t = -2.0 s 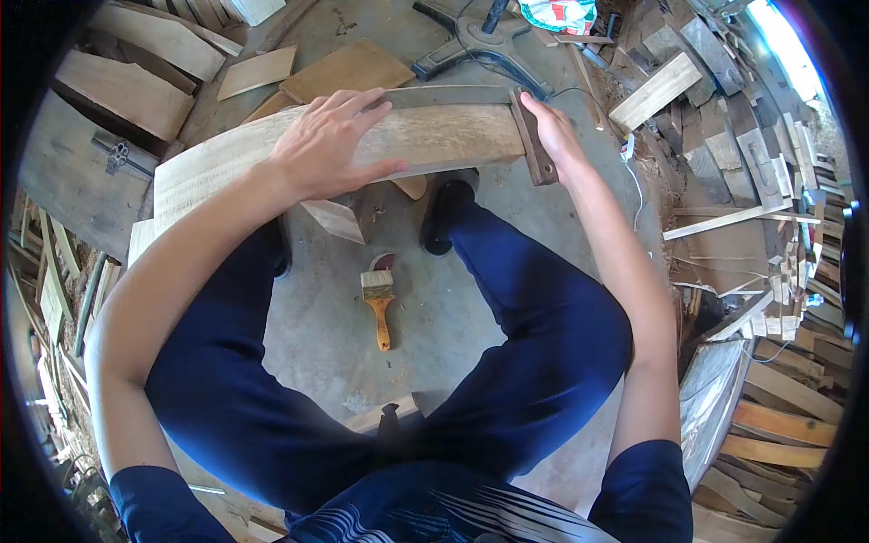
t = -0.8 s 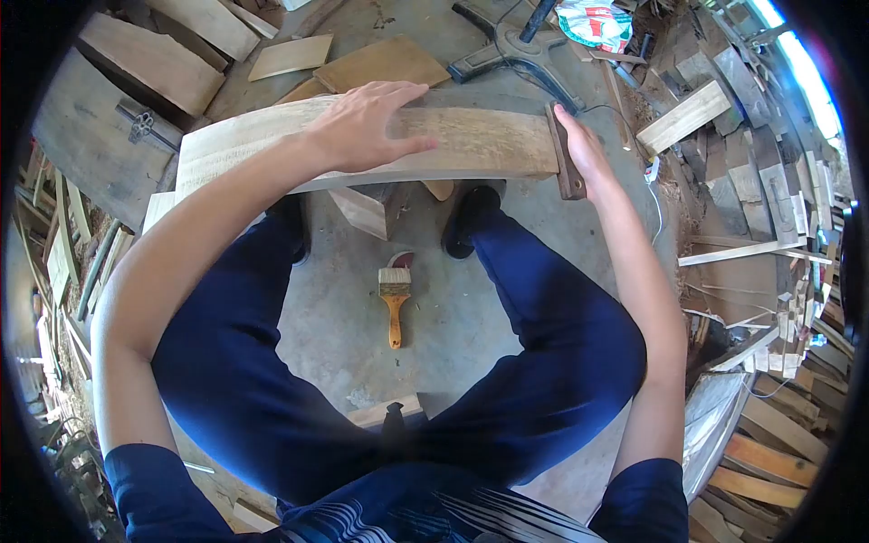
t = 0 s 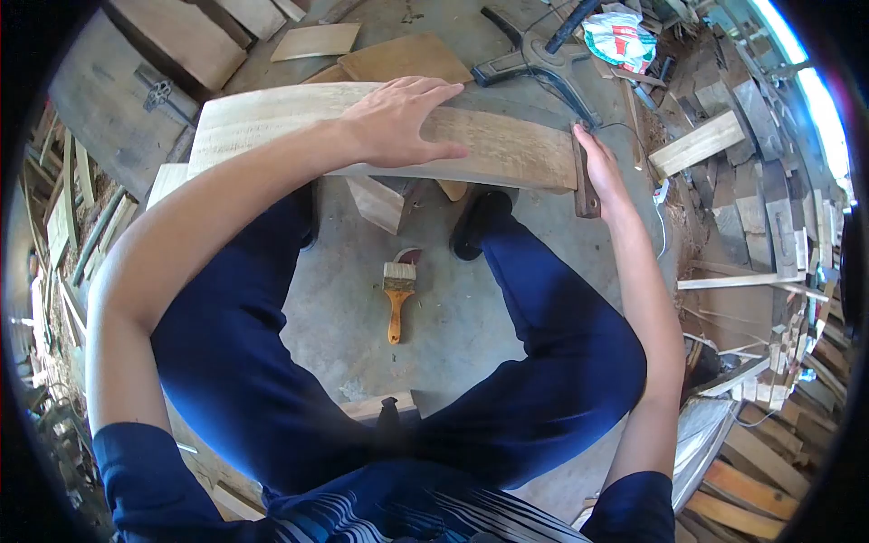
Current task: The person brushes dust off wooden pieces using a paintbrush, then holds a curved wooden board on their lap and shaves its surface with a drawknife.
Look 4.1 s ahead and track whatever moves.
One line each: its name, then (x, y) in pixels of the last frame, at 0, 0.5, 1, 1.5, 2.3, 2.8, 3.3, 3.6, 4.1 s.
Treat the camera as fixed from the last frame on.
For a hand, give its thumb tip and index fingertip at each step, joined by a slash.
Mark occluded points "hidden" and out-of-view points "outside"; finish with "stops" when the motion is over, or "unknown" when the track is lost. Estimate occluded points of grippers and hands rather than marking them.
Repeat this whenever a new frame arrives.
long wooden board: (387, 133) (387, 133) (399, 140) (398, 139) (398, 152) (387, 150) stops
try square with metal blade and brown handle: (551, 121) (552, 126) (534, 201) (544, 276) (471, 115) (423, 115) (398, 117) stops
left hand: (462, 154)/(457, 84) (470, 147)/(451, 79) (298, 94)/(261, 60) (319, 127)/(300, 135) (337, 93)/(335, 94) (332, 87)/(319, 122) (321, 120)/(323, 122) (321, 122)/(322, 128) (319, 122)/(319, 130)
right hand: (580, 124)/(570, 131) (583, 135)/(572, 139) (581, 199)/(571, 197) (581, 238)/(566, 213) (518, 110)/(510, 120) (466, 106)/(458, 121) (433, 111)/(438, 122) (430, 115)/(433, 102) (431, 115)/(430, 101)

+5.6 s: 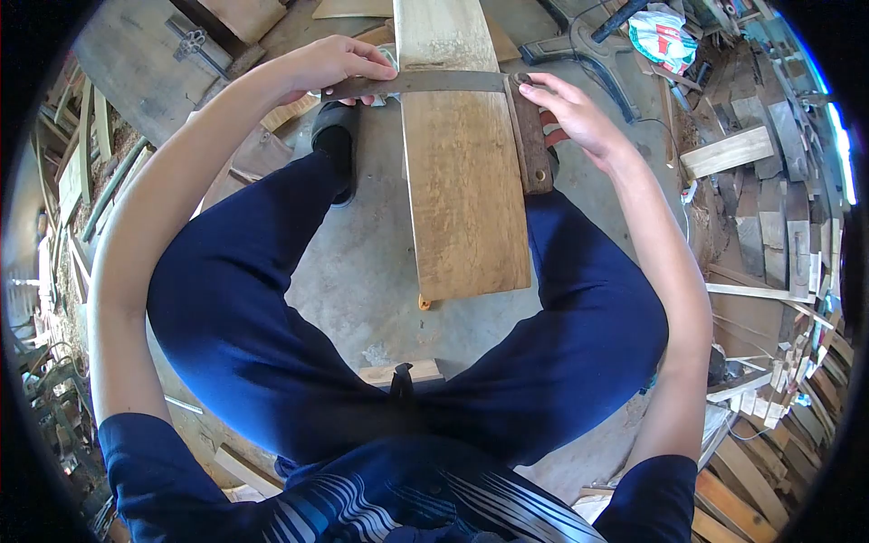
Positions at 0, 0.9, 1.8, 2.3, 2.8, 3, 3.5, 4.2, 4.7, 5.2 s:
try square with metal blade and brown handle: (471, 81) (471, 81) (476, 53) (475, 59) stops
left hand: (392, 72)/(387, 79) (392, 71)/(386, 79) (380, 54)/(371, 63) (373, 53)/(368, 63) stops
right hand: (523, 84)/(519, 79) (526, 84)/(521, 83) (539, 60)/(525, 70) (525, 72)/(520, 73) (512, 77)/(515, 71) (516, 75)/(520, 67) stops

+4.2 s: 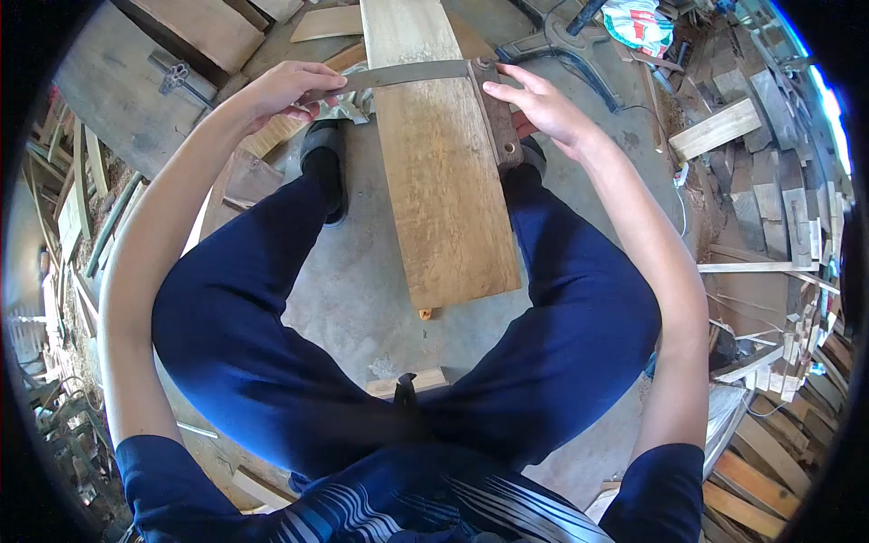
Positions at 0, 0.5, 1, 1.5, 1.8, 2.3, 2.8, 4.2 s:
left hand: (340, 79)/(341, 89) (340, 79)/(341, 90) (342, 80)/(340, 89) (346, 61)/(343, 71) (343, 59)/(342, 67) (344, 64)/(341, 74) (340, 68)/(340, 79) (341, 70)/(338, 82)

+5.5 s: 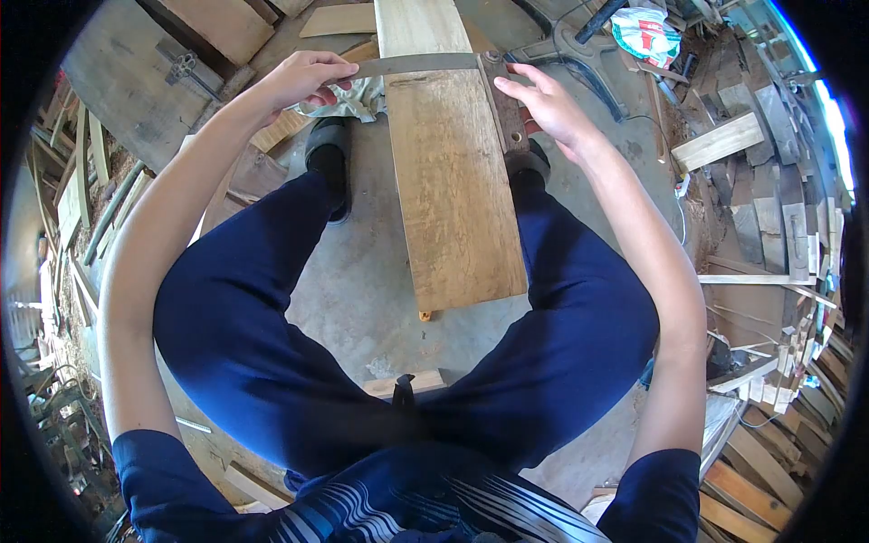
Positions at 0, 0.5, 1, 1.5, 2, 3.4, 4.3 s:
long wooden board: (440, 125) (440, 125) (440, 125) (440, 125) (440, 125) (440, 125) (404, 101)
try square with metal blade and brown handle: (451, 61) (451, 61) (450, 62) (451, 62) (451, 62) (520, 84) (623, 102)
left hand: (356, 67)/(350, 81) (355, 66)/(351, 80) (357, 66)/(350, 81) (355, 65)/(349, 79) (356, 65)/(349, 78) (391, 113)/(401, 161) (311, 134)/(321, 122)
right hand: (496, 78)/(502, 72) (495, 78)/(504, 72) (498, 80)/(506, 73) (497, 81)/(505, 74) (496, 80)/(505, 73) (560, 105)/(563, 129) (655, 151)/(638, 156)

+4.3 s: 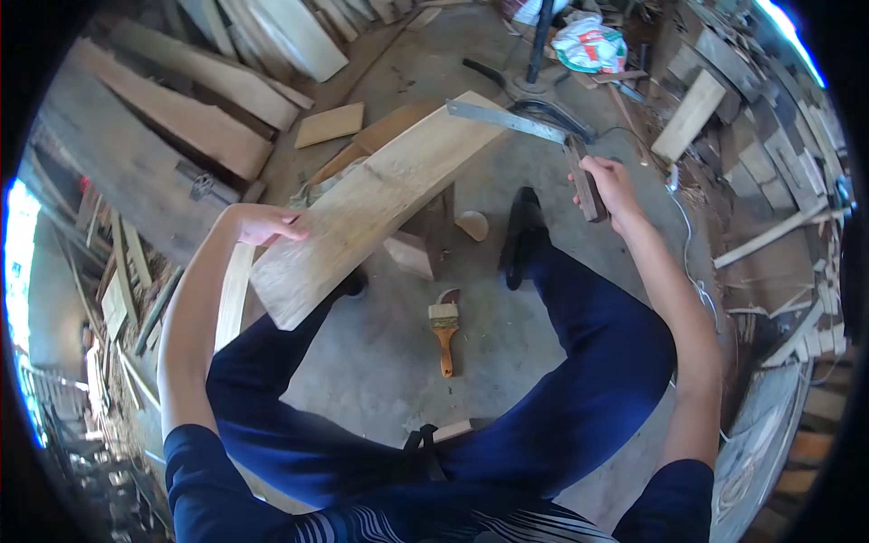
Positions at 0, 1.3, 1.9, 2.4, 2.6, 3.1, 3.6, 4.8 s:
long wooden board: (373, 194) (397, 189) (402, 188) (407, 192) stops
try square with metal blade and brown handle: (540, 130) (514, 142) stops
left hand: (307, 235)/(317, 224) (333, 164)/(308, 189) (354, 156)/(336, 169) (447, 152)/(446, 139) stops
right hand: (583, 160)/(575, 171) (547, 157)/(563, 152) (552, 156)/(561, 155) (553, 157)/(564, 151) (551, 156)/(565, 143) (547, 155)/(555, 141) stops

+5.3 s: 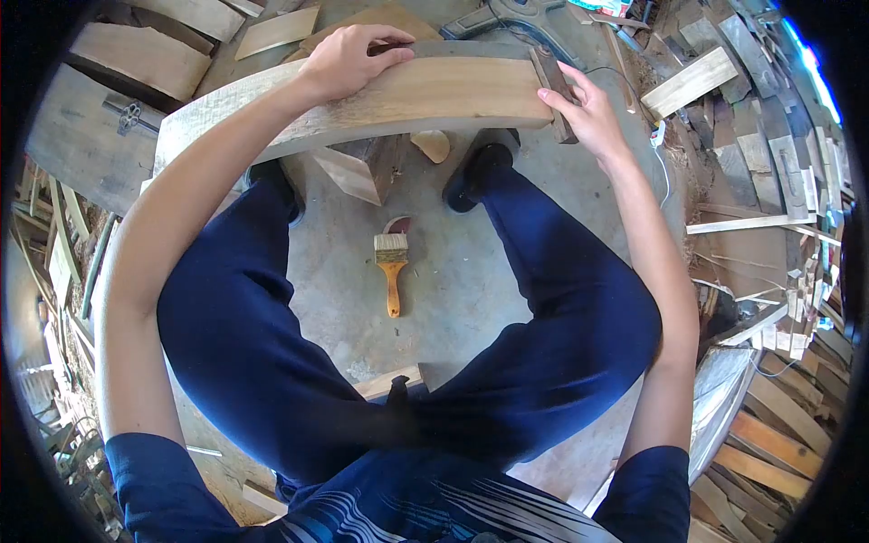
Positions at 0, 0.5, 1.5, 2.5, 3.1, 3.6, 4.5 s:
right hand: (540, 91)/(553, 65) (541, 95)/(552, 67) (536, 95)/(556, 71) (519, 127)/(548, 63) stops

